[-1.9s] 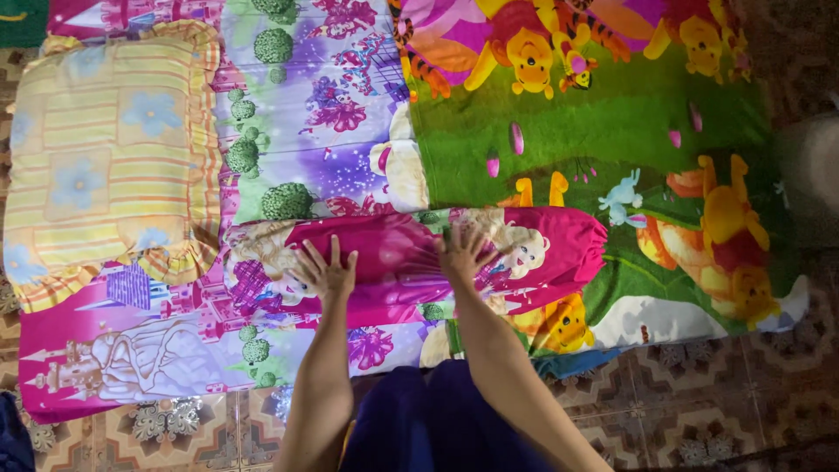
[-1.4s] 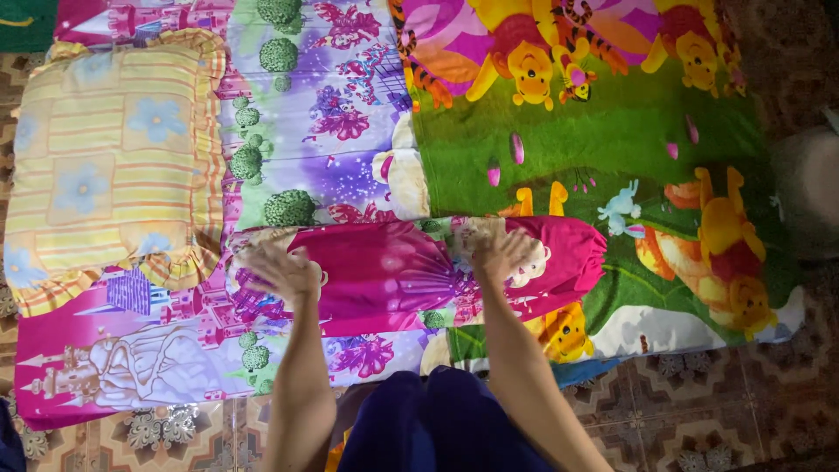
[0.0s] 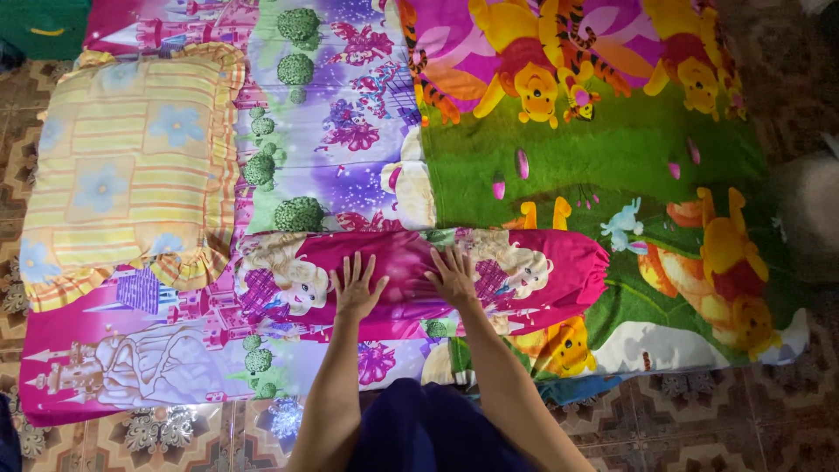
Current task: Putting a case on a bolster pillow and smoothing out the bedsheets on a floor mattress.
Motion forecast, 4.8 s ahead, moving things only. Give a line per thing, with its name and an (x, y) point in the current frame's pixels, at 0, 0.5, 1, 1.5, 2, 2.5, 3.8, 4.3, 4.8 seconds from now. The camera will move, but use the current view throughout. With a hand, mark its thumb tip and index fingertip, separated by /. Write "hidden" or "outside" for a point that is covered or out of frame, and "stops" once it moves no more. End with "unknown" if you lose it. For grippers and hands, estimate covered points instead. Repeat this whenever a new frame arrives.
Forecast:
left hand: (387, 277)/(372, 251) (352, 274)/(333, 253) (368, 270)/(350, 246) (370, 261)/(353, 237) (368, 262)/(353, 236) (364, 262)/(351, 237) (364, 263)/(352, 241) (366, 267)/(351, 243) (394, 308)/(386, 277)
right hand: (425, 271)/(432, 245) (486, 266)/(503, 246) (480, 266)/(496, 242) (483, 254)/(496, 233) (481, 248)/(495, 228) (480, 247)/(495, 225) (479, 256)/(494, 233) (476, 263)/(495, 242) (426, 310)/(431, 277)

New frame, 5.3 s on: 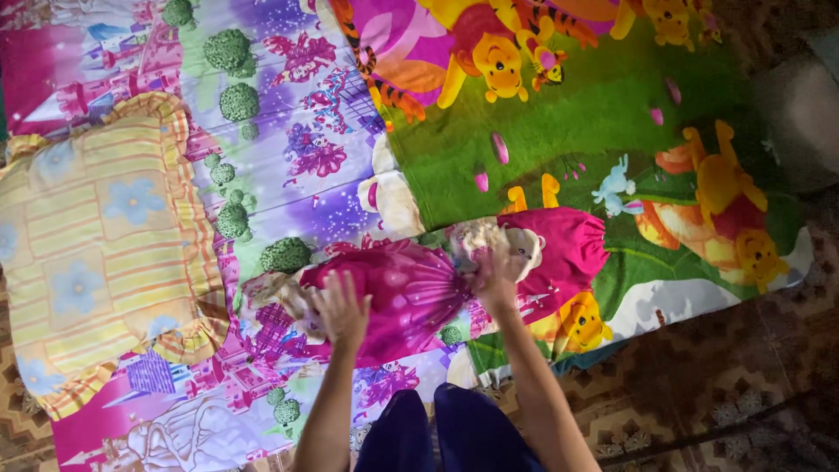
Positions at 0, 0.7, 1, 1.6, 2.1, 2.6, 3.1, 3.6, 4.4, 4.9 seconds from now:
pink princess-print bolster pillow: (425, 287) (422, 279) (424, 285) (430, 289) (448, 315) stops
left hand: (372, 296)/(346, 272) (394, 293)/(381, 267) (356, 297)/(335, 276) (310, 308)/(292, 290) (302, 317)/(262, 301) (352, 346)/(320, 315) (393, 364)/(354, 325) (486, 359)/(449, 314) (707, 348)/(709, 284) outside
right hand: (471, 275)/(481, 246) (417, 290)/(417, 258) (421, 290)/(424, 257) (519, 265)/(525, 233) (549, 263)/(572, 232) (565, 315)/(591, 272) (598, 350)/(632, 302) (698, 384)/(732, 330) outside outside

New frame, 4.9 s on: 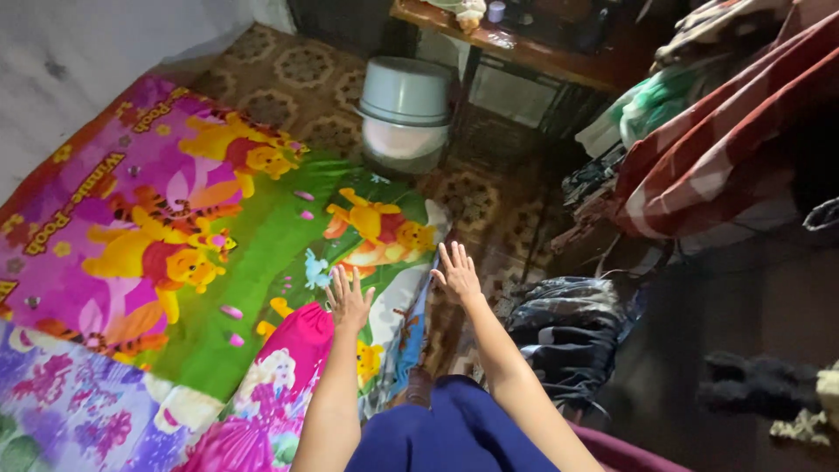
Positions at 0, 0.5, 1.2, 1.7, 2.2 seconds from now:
left hand: (373, 289)/(352, 266) (415, 242)/(397, 219) (421, 185)/(405, 162) (419, 164)/(401, 145) (412, 147)/(392, 133)
right hand: (430, 270)/(442, 241) (471, 232)/(488, 207) (480, 189)/(498, 167) (474, 161)/(488, 140) (457, 137)/(467, 116)

